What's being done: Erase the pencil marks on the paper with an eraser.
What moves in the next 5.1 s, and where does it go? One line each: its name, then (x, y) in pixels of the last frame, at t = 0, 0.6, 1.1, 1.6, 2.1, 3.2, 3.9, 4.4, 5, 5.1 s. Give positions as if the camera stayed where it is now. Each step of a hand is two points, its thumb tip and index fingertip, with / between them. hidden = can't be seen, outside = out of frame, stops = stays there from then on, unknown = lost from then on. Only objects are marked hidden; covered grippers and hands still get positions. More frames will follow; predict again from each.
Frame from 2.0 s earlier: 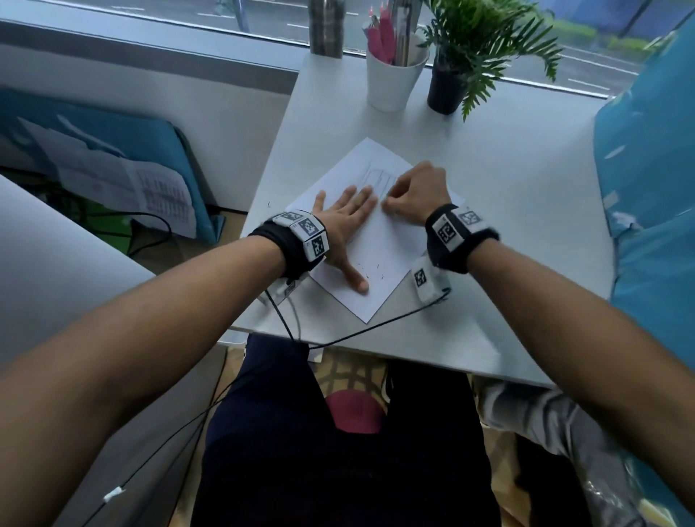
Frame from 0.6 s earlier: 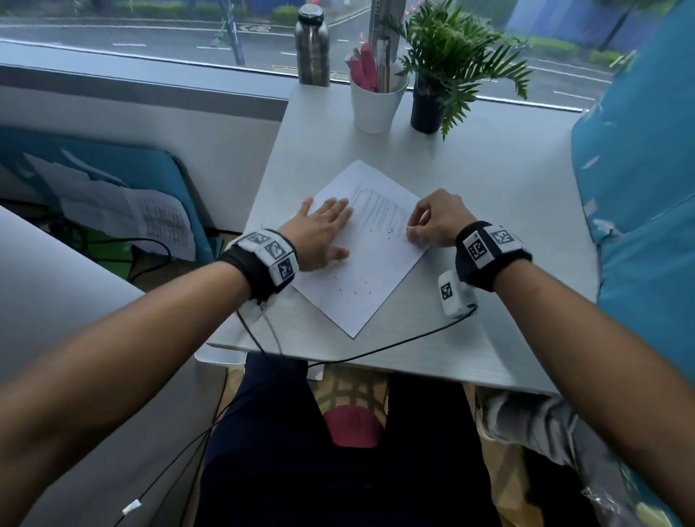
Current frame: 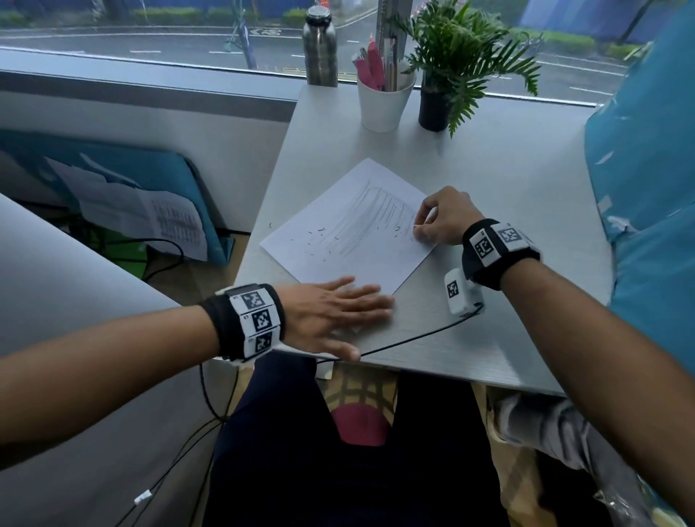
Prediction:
white paper with pencil marks: (357, 238) (367, 248) (371, 251) (373, 243) stops
small white eraser: (416, 227) (428, 234) (428, 235) (429, 232) hidden hidden hidden hidden (436, 242) (435, 243)
left hand: (360, 352)/(391, 307) (369, 345)/(397, 302) (382, 277)/(382, 223) (406, 287)/(416, 215) (400, 297)/(420, 215) (388, 302)/(415, 224) (390, 305)/(415, 223) (390, 305)/(416, 222) (419, 315)/(442, 275) (413, 294)/(431, 255)
right hand: (417, 233)/(418, 230) (430, 240)/(429, 234) (428, 243)/(430, 237) (429, 236)/(429, 233) (412, 252)/(411, 254) (417, 240)/(416, 243) (406, 263)/(408, 264) (394, 274)/(394, 277) (439, 245)/(439, 245) (439, 245)/(439, 244)

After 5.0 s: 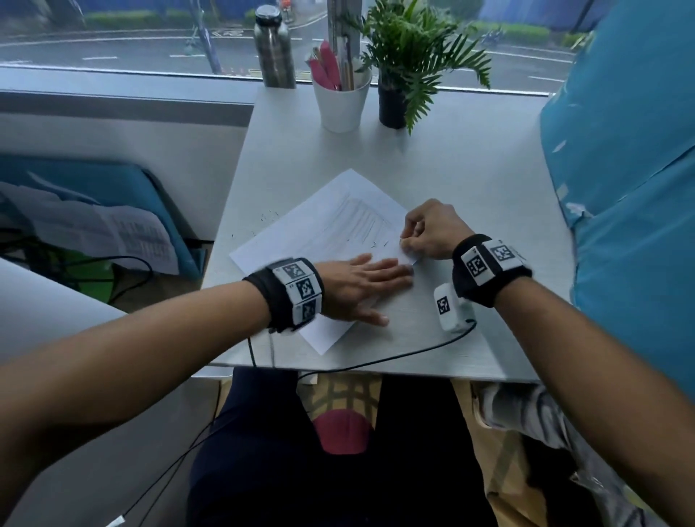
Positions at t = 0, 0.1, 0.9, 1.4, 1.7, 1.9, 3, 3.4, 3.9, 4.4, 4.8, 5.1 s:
small white eraser: (403, 241) (402, 242) (388, 247) (386, 228) (388, 227) (385, 250) (384, 251) (384, 252) (386, 250) (387, 248) hidden hidden
left hand: (389, 317)/(411, 275) (383, 297)/(399, 255) (387, 296)/(379, 218) (384, 287)/(382, 218) (383, 287)/(382, 217) (383, 287)/(381, 216) (383, 290)/(379, 215) (383, 291)/(378, 215) (383, 292)/(379, 216) (366, 289)/(373, 218) stops
right hand: (406, 245)/(406, 244) (406, 245)/(405, 243) (390, 250)/(389, 248) (390, 230)/(389, 231) (391, 229)/(390, 229) (388, 250)/(387, 249) (382, 236)/(386, 237) (387, 254)/(390, 253) (386, 231)/(387, 232) (389, 250)/(389, 248) (377, 261)/(377, 263) (377, 245)/(377, 250)

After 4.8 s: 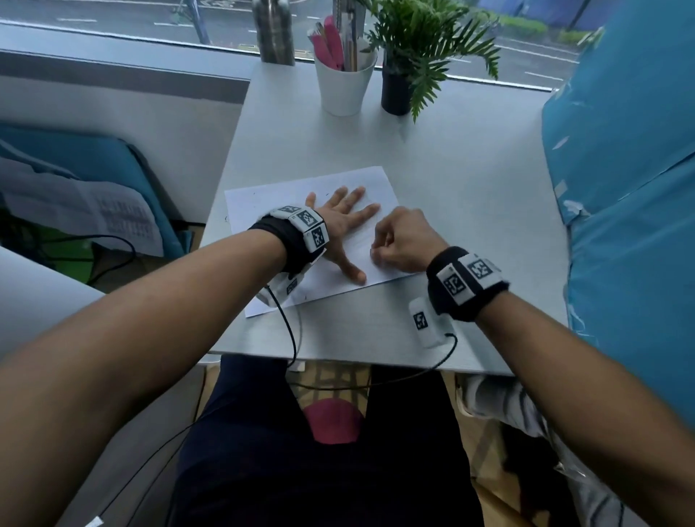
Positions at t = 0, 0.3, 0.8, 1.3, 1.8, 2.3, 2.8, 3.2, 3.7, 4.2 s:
left hand: (364, 284)/(374, 204) (364, 284)/(373, 202) (362, 285)/(373, 203) (362, 287)/(373, 203) (363, 287)/(374, 203) (360, 288)/(374, 203) (360, 290)/(375, 202) (364, 282)/(374, 204) (365, 284)/(389, 255) (369, 287)/(391, 246)
right hand: (376, 251)/(376, 253) (376, 234)/(376, 240) (375, 240)/(375, 242) (375, 217)/(374, 222) (359, 259)/(359, 262) (368, 229)/(366, 230) (355, 259)/(355, 260) (382, 240)/(384, 237) (395, 245)/(395, 242) (393, 247)/(393, 242)

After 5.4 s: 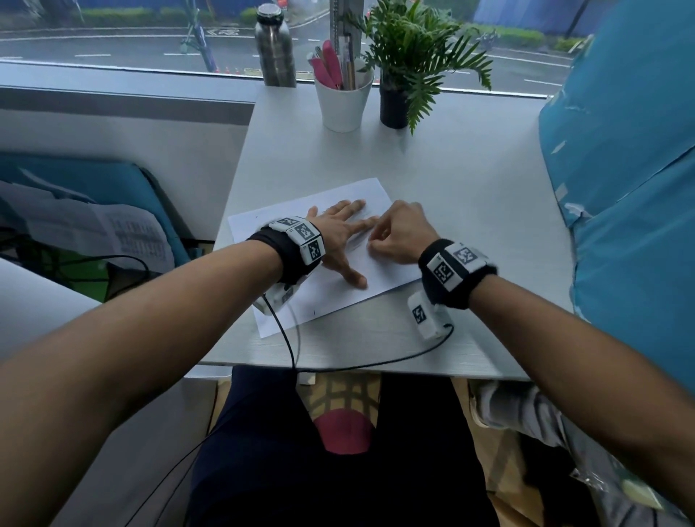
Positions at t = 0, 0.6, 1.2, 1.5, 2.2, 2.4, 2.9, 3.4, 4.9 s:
small white eraser: (370, 242) (383, 233) (356, 253) (349, 253) (363, 222) (348, 243) (347, 243) (362, 214) (345, 234)
left hand: (364, 287)/(375, 214) (357, 288)/(365, 213) (355, 289)/(366, 209) (356, 288)/(358, 203) (358, 287)/(357, 202) (358, 286)/(357, 201) (358, 286)/(358, 200) (358, 285)/(357, 200) (360, 284)/(350, 196)
right hand: (377, 237)/(376, 235) (382, 235)/(382, 232) (360, 254)/(358, 254) (355, 252)/(356, 254) (363, 223)/(363, 224) (353, 241)/(355, 244) (352, 240)/(354, 242) (362, 213)/(365, 216) (351, 236)/(353, 238)

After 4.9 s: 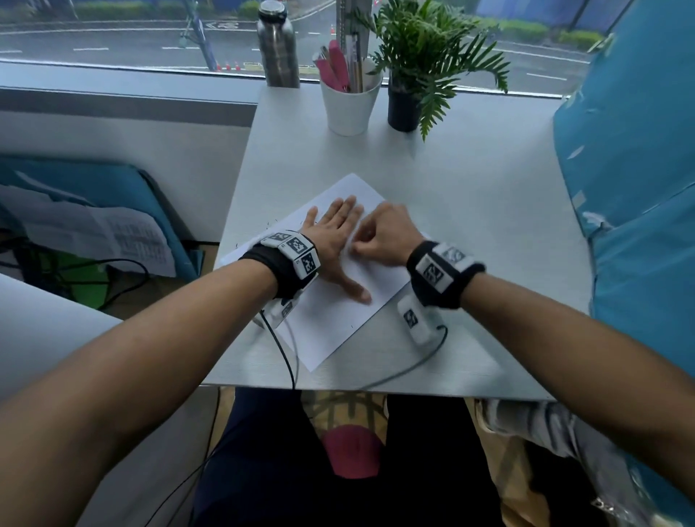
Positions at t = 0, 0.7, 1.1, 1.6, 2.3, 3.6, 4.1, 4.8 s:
white paper with pencil marks: (328, 262) (328, 262) (328, 262) (330, 261) (344, 262) stops
small white eraser: (354, 246) hidden hidden (361, 251) (344, 263) (345, 244) (334, 290) (377, 257)
left hand: (370, 299)/(358, 204) (370, 297)/(358, 203) (369, 295)/(358, 203) (372, 295)/(359, 203) (336, 318)/(346, 221) (342, 316)/(344, 217) (342, 318)/(346, 219) (359, 330)/(383, 290)
right hand: (360, 248)/(362, 250) (355, 249)/(356, 254) (349, 259)/(350, 263) (363, 253)/(362, 253) (349, 260)/(346, 260) (348, 243)/(350, 245) (340, 290)/(340, 289) (382, 261)/(380, 258)

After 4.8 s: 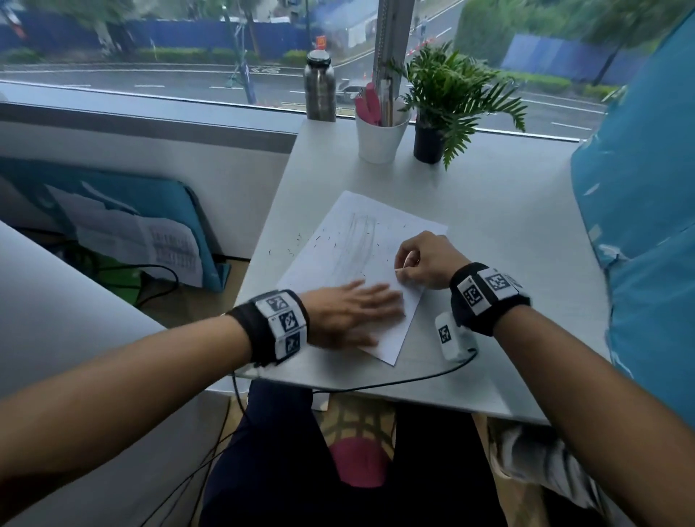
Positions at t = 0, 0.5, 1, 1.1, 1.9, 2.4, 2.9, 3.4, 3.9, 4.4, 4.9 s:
white paper with pencil marks: (365, 271) (366, 277) (369, 286) (372, 287) (375, 282) stops
small white eraser: (397, 271) (399, 275) (406, 282) (408, 284) (359, 304) (368, 281) (369, 263) (362, 286) (366, 296) (377, 259) (377, 250)
left hand: (376, 335)/(401, 301) (371, 339)/(389, 294) (362, 300)/(370, 241) (362, 313)/(376, 254) (363, 328)/(377, 248) (363, 330)/(373, 245) (364, 328)/(371, 243) stops
right hand: (402, 275)/(400, 272) (403, 278)/(400, 276) (411, 286)/(408, 285) (412, 288)/(410, 287) (368, 304)/(368, 307) (375, 285)/(374, 287) (375, 267)/(376, 266) (367, 288)/(368, 287) (374, 295)/(373, 293) (377, 259)/(380, 255) (379, 248)/(381, 248)

